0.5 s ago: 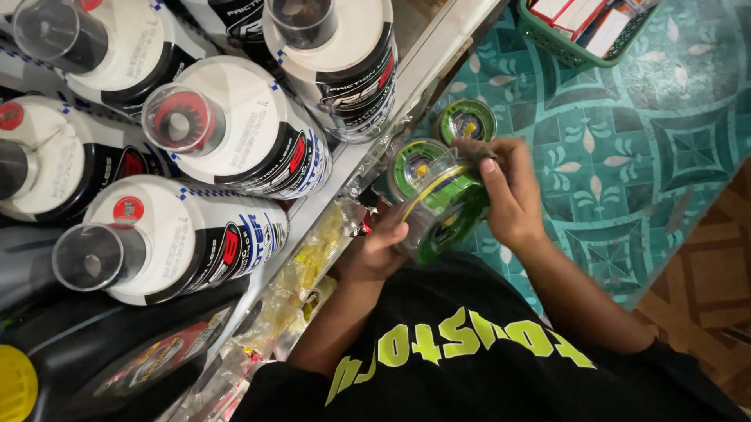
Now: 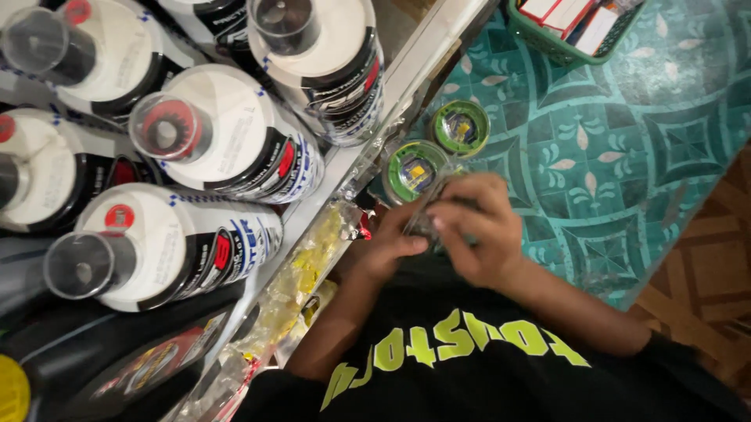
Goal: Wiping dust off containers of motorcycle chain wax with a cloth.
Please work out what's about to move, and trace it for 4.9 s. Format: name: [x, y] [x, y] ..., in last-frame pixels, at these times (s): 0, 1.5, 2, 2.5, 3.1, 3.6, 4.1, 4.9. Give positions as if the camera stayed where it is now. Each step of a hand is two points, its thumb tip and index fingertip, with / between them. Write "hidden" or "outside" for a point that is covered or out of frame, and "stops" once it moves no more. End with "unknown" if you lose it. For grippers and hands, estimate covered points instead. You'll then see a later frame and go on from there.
round green container with yellow label: [437, 217] [429, 213] [479, 204] [420, 237] [438, 226] [431, 224] [408, 235] [409, 210]
small dark cloth: [452, 205] hidden hidden [452, 187] hidden hidden [478, 199] [420, 165]
left hand: [425, 251]/[439, 219] [440, 278]/[444, 197] [444, 289]/[464, 217] [402, 279]/[436, 199] [449, 291]/[466, 199] [441, 263]/[423, 180] [333, 197]/[400, 189] [359, 192]/[398, 184]
right hand: [436, 211]/[431, 206] [453, 185]/[420, 182] [467, 195]/[462, 159] [442, 225]/[446, 179] [467, 218]/[454, 178] [459, 198]/[461, 183] [445, 205]/[464, 197] [405, 246]/[398, 190]

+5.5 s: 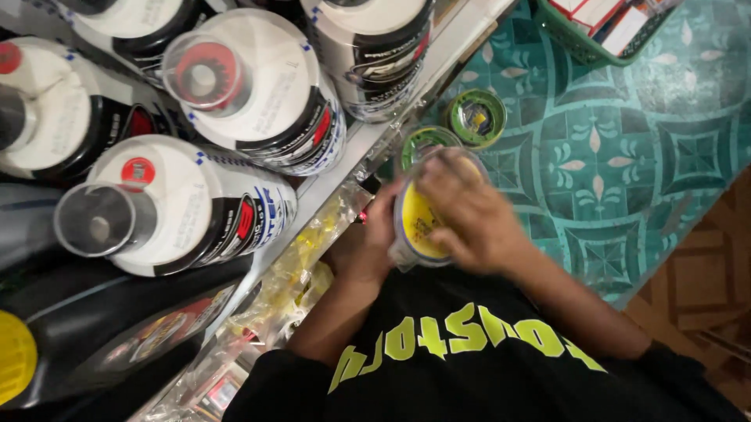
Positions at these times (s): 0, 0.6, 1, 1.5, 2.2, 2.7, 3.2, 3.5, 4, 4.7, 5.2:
round green container with yellow label: [432, 211] [419, 220] [400, 204] [425, 192] [445, 206] [421, 189] [433, 195] [437, 189] [430, 160] stops
round green container with yellow label: [476, 117] [476, 117] [476, 117] [476, 117] [476, 117] [476, 117] [476, 117] [476, 117] [476, 117] [476, 117] [490, 108]
small dark cloth: [432, 168] [420, 181] [420, 214] [487, 197] [423, 185] [432, 209] hidden hidden hidden [503, 162] [488, 159]
left hand: [394, 185]/[412, 177] [382, 185]/[408, 186] [354, 185]/[383, 179] [382, 170]/[403, 182] [437, 207]/[421, 200] [411, 187]/[399, 186] [421, 195]/[406, 192] [422, 196]/[409, 189] [413, 204]/[394, 188] [400, 210]/[396, 204] [402, 210]/[396, 205]
right hand: [429, 235]/[419, 184] [430, 228]/[418, 192] [430, 257]/[418, 225] [473, 198]/[476, 185] [443, 203]/[433, 180] [431, 219]/[431, 207] [430, 237]/[452, 168] [431, 227]/[450, 161] [427, 195]/[443, 133] [494, 130]/[504, 139] [486, 130]/[494, 142]

